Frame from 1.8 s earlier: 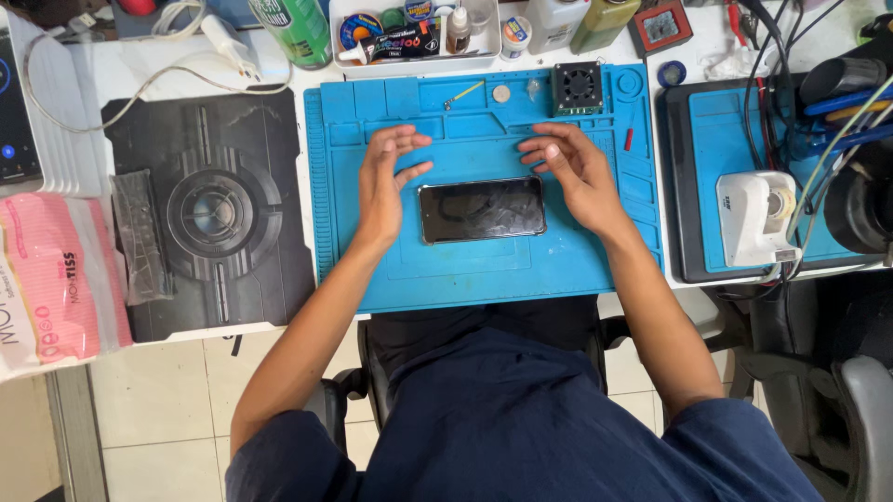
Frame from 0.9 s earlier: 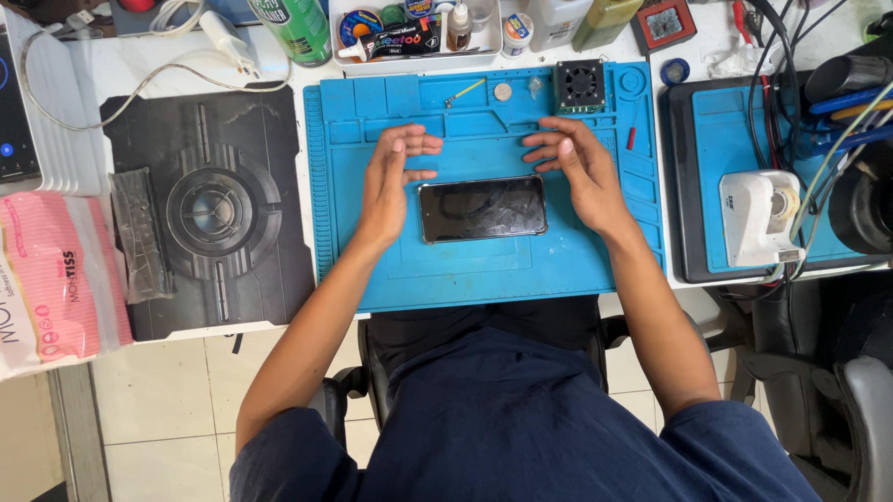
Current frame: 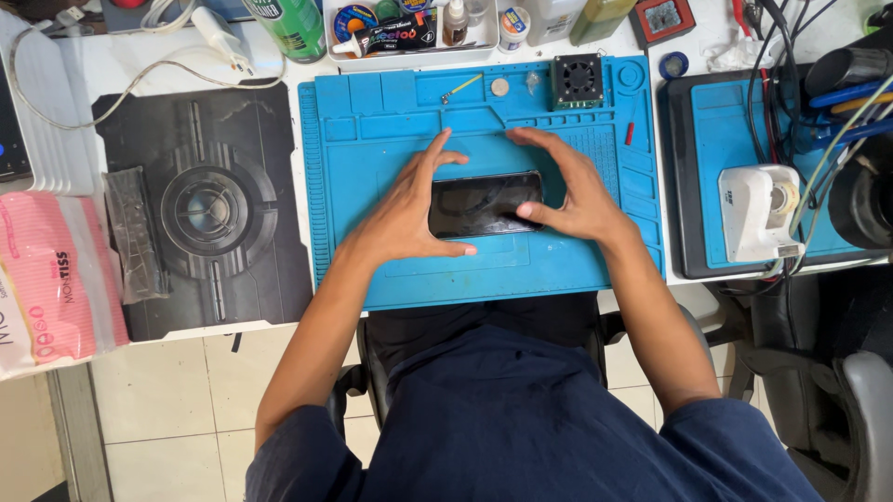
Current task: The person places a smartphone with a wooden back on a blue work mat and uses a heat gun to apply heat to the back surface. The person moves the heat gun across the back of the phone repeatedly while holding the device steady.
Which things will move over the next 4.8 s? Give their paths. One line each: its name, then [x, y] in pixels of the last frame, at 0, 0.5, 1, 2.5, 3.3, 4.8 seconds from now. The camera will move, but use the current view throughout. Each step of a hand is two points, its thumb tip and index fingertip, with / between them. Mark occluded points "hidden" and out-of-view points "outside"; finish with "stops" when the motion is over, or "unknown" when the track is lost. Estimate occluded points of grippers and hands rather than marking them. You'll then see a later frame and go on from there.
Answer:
smartphone with wood-grain back: [484, 205] [481, 207] [480, 203] [495, 153] [477, 129] [488, 142]
protective phone case: hidden hidden hidden [495, 153] [478, 129] hidden
left hand: [470, 255]/[444, 128] [447, 248]/[443, 145] [446, 244]/[449, 149] [453, 147]/[483, 137] [475, 149]/[451, 97] [456, 160]/[469, 123]
right hand: [515, 213]/[519, 130] [506, 249]/[500, 175] [507, 239]/[503, 172] [499, 209]/[558, 103] [512, 214]/[489, 154] [511, 185]/[498, 181]

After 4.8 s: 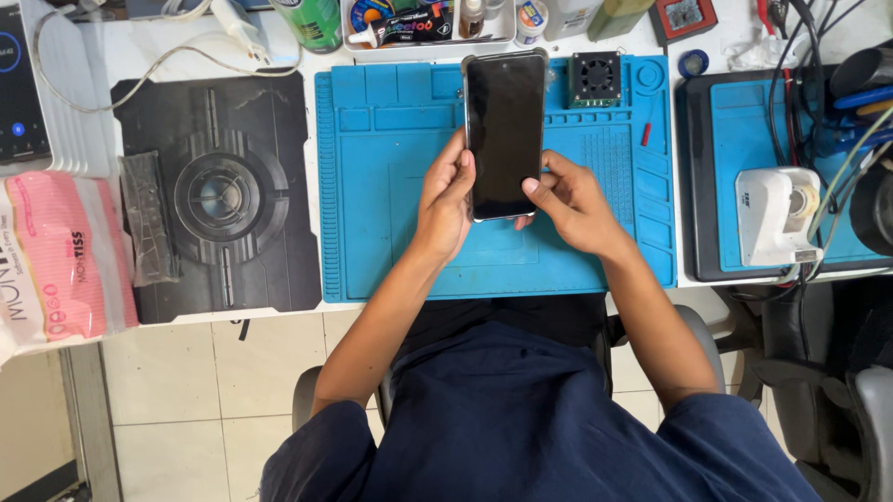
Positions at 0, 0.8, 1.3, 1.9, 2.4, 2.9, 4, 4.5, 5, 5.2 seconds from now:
smartphone with wood-grain back: [504, 135] [511, 136] [527, 158] [521, 165] [503, 159] [520, 138] [469, 118] stops
protective phone case: hidden hidden [524, 158] [521, 165] [503, 159] [518, 138] hidden hidden hidden hidden
left hand: [470, 153]/[485, 115] [471, 153]/[484, 116] [528, 195]/[511, 115] [500, 159]/[472, 103] [484, 149]/[471, 131] [525, 176]/[504, 111] [450, 139]/[465, 117] [449, 134]/[475, 128] [453, 147]/[465, 128] [468, 144]/[468, 125]
right hand: [525, 180]/[512, 175] [528, 184]/[512, 171] [561, 209]/[505, 176] [572, 189]/[495, 181] [567, 195]/[495, 172] [595, 190]/[517, 132] [525, 181]/[507, 164] [522, 190]/[510, 167] [507, 201]/[504, 163] [518, 183]/[518, 140]

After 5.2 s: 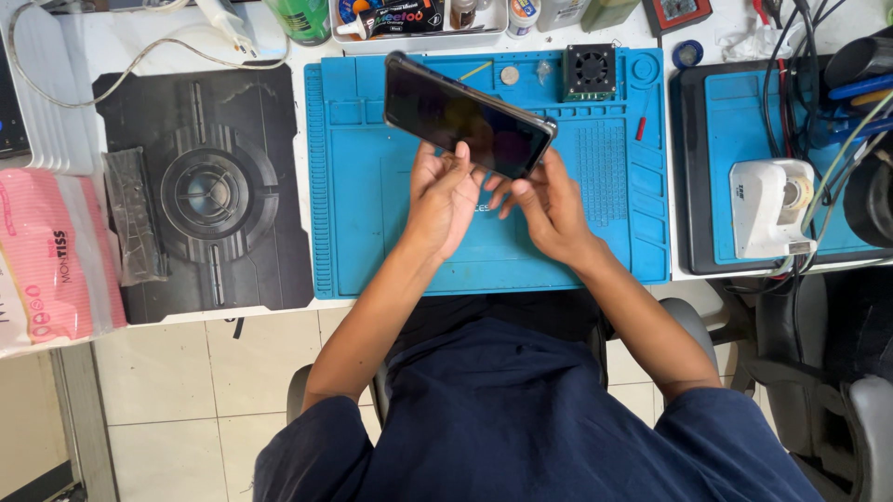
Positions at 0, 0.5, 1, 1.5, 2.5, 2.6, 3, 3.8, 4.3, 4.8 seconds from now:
smartphone with wood-grain back: [469, 117] [468, 147] [471, 157] [467, 145] [473, 138] [469, 139] [485, 146] [472, 159] [473, 161] [469, 152]
protective phone case: hidden [470, 144] [472, 156] [467, 144] [476, 140] [473, 140] [487, 147] [482, 150] [532, 118] [547, 151]
left hand: [464, 141]/[464, 121] [460, 137]/[480, 139] [464, 139]/[487, 134] [487, 186]/[489, 115] [490, 181]/[496, 124] [511, 201]/[490, 111] [528, 209]/[508, 143] [505, 199]/[508, 158] [484, 215]/[501, 156] [477, 219]/[508, 132]
right hand: [515, 181]/[514, 137] [511, 206]/[520, 169] [511, 218]/[513, 186] [522, 197]/[521, 177] [528, 190]/[537, 175] [543, 217]/[530, 177] [529, 213]/[527, 180] [530, 187]/[533, 183] [580, 153]/[582, 146] [575, 136]/[565, 123]

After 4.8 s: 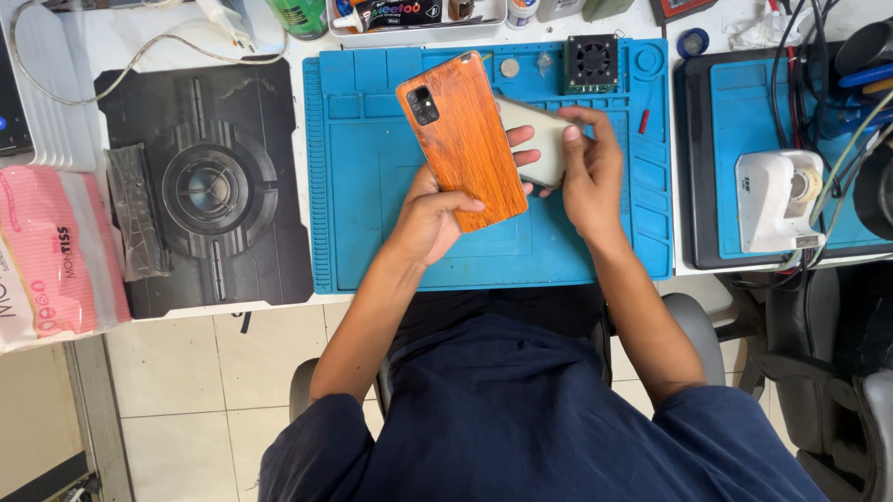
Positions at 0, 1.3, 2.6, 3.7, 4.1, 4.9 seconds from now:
smartphone with wood-grain back: [462, 141] [433, 185] [484, 178] [502, 193] [495, 212] [477, 257]
protective phone case: [541, 139] [394, 112] [380, 142] [381, 149] stops
left hand: [471, 208]/[501, 121] [487, 177]/[472, 146] [503, 196]/[510, 165] [475, 233]/[449, 153] [472, 248]/[444, 175] outside
right hand: [570, 125]/[561, 113] [447, 92]/[435, 60] [433, 181]/[434, 119] [530, 234]/[515, 159] [528, 253]/[508, 166] [512, 264]/[500, 177]

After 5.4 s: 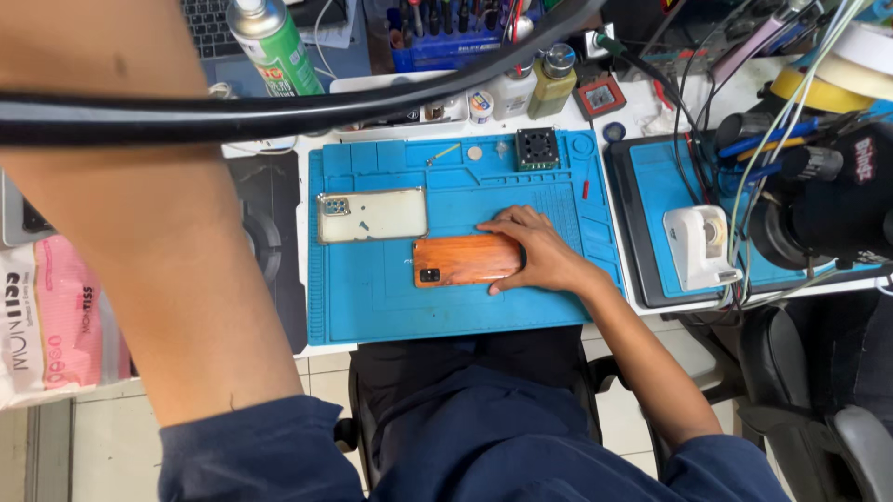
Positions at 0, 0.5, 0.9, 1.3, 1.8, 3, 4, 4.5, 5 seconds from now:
smartphone with wood-grain back: [467, 259] [467, 259] [467, 259] [467, 259] [480, 232] [486, 232] [499, 244] [492, 242] [483, 239]
black heat gun with hose: hidden hidden [535, 234] [616, 208] [568, 190] [568, 192] [574, 194] [571, 178] [544, 197]
right hand: [494, 298]/[480, 228] [481, 286]/[478, 221] [519, 252]/[524, 197] [645, 208]/[620, 178] [559, 195]/[551, 193] [564, 194]/[556, 193] [560, 198]/[558, 196] [562, 179]/[557, 181] [522, 199]/[528, 201]

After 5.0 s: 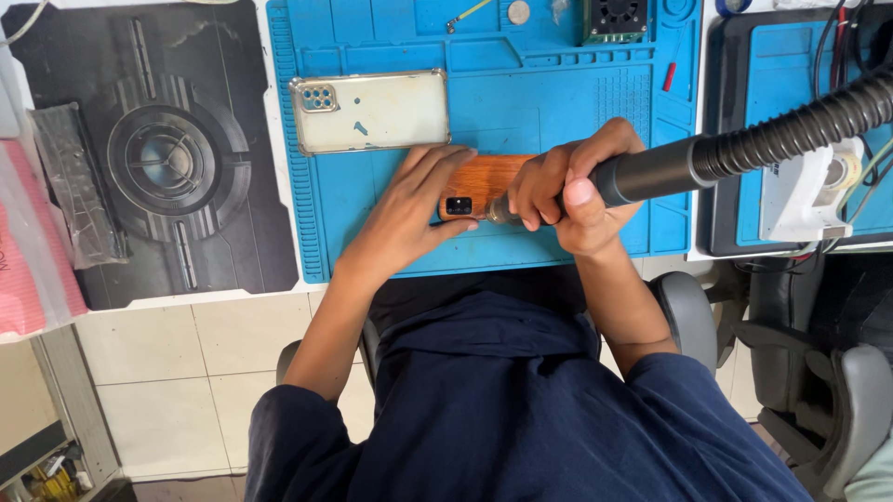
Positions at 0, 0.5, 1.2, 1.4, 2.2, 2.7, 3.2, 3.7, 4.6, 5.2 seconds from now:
smartphone with wood-grain back: [495, 185] [499, 187] [495, 197] [494, 203] [507, 202] [507, 202] [507, 202] [519, 204] stops
protective phone case: [370, 112] [370, 112] [370, 112] [370, 112] [369, 100] [358, 91] stops
black heat gun with hose: [614, 181] [613, 153] [585, 134] [574, 144] [585, 142] [612, 113] [584, 128] [662, 122] [747, 125] [608, 106]
left hand: [477, 233]/[471, 149] [473, 229]/[472, 148] [481, 229]/[459, 134] [480, 229]/[459, 133] [412, 190]/[395, 137] [338, 141]/[340, 130] [465, 249]/[430, 121] [461, 244]/[436, 121] stops
right hand: [579, 183]/[582, 170] [572, 142]/[592, 150] [564, 97]/[572, 109] [545, 113]/[554, 125] [570, 104]/[574, 118] [596, 73]/[603, 101] [565, 86]/[572, 112] [649, 84]/[650, 109] [748, 84]/[746, 106] [586, 70]/[594, 85]

